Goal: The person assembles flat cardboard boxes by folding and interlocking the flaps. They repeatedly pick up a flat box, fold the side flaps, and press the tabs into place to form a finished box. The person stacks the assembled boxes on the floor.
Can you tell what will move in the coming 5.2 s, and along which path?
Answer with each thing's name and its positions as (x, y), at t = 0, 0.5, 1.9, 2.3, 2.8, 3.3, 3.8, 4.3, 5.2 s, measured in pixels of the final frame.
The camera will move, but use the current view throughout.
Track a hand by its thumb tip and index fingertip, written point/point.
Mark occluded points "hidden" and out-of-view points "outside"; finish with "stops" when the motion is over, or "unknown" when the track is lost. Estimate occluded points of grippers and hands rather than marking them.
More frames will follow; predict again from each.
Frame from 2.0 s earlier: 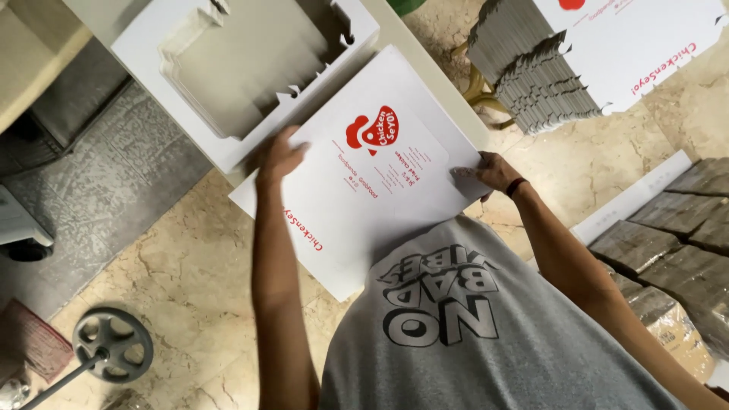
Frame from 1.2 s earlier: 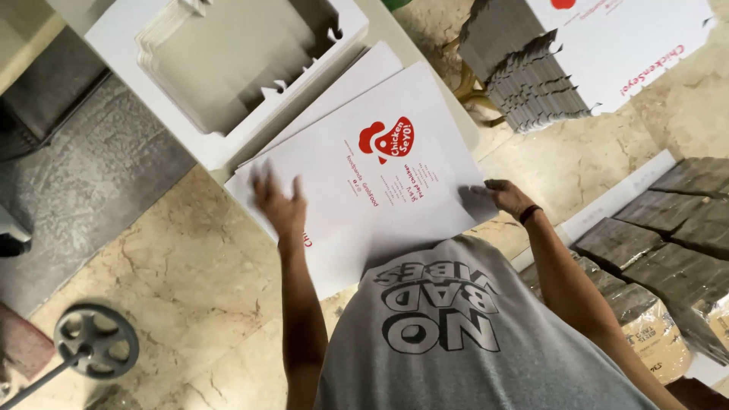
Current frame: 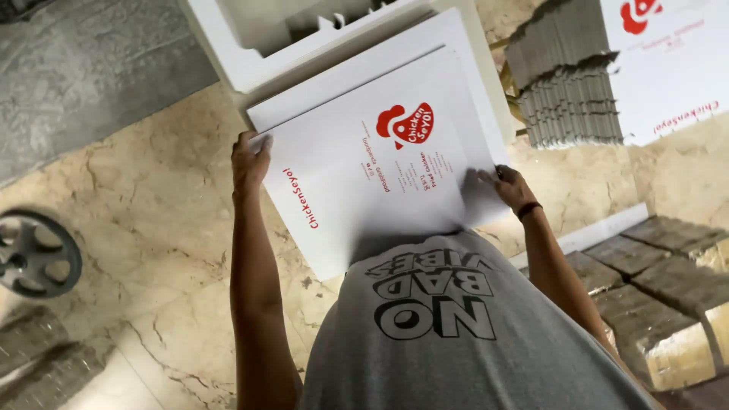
white die-cut cardboard sheets with red chicken logo: (382, 162) (380, 164) (375, 157) (385, 160) (388, 163) (394, 162) (388, 163) (387, 155) (387, 176)
left hand: (272, 137)/(259, 136) (271, 137)/(251, 133) (339, 263)/(299, 245) (330, 198)/(296, 172) (358, 122)/(352, 101) (437, 164)/(421, 120) (458, 177)/(456, 126) (448, 159)/(458, 119) (439, 164)/(430, 142)
right hand: (487, 179)/(488, 166) (477, 131)/(474, 125) (489, 192)/(488, 179) (519, 179)/(499, 189) (511, 188)/(498, 182) (487, 181)/(479, 181) (489, 170)/(490, 175) (472, 111)/(471, 110) (422, 112)/(430, 129)

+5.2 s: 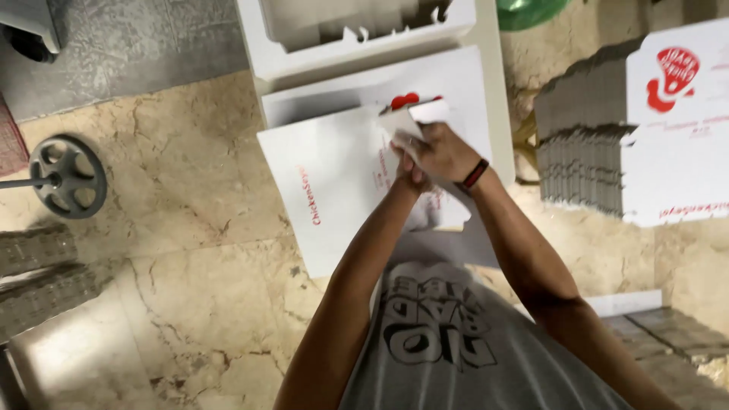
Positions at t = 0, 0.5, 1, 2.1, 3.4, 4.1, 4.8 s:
white die-cut cardboard sheets with red chicken logo: (374, 184) (380, 168) (372, 169) (370, 170) (361, 165) (364, 176) (368, 178)
left hand: (435, 187)/(432, 162) (403, 192)/(435, 173) (396, 225)/(430, 175) (391, 202)/(427, 179) (385, 226)/(417, 187) (346, 229)/(383, 211) (340, 232)/(370, 193)
right hand: (407, 130)/(412, 149) (508, 218)/(529, 221) (460, 213)/(465, 208) (452, 215)/(454, 229) (378, 238)/(383, 234) (356, 255)/(360, 255) (346, 268)/(342, 262)

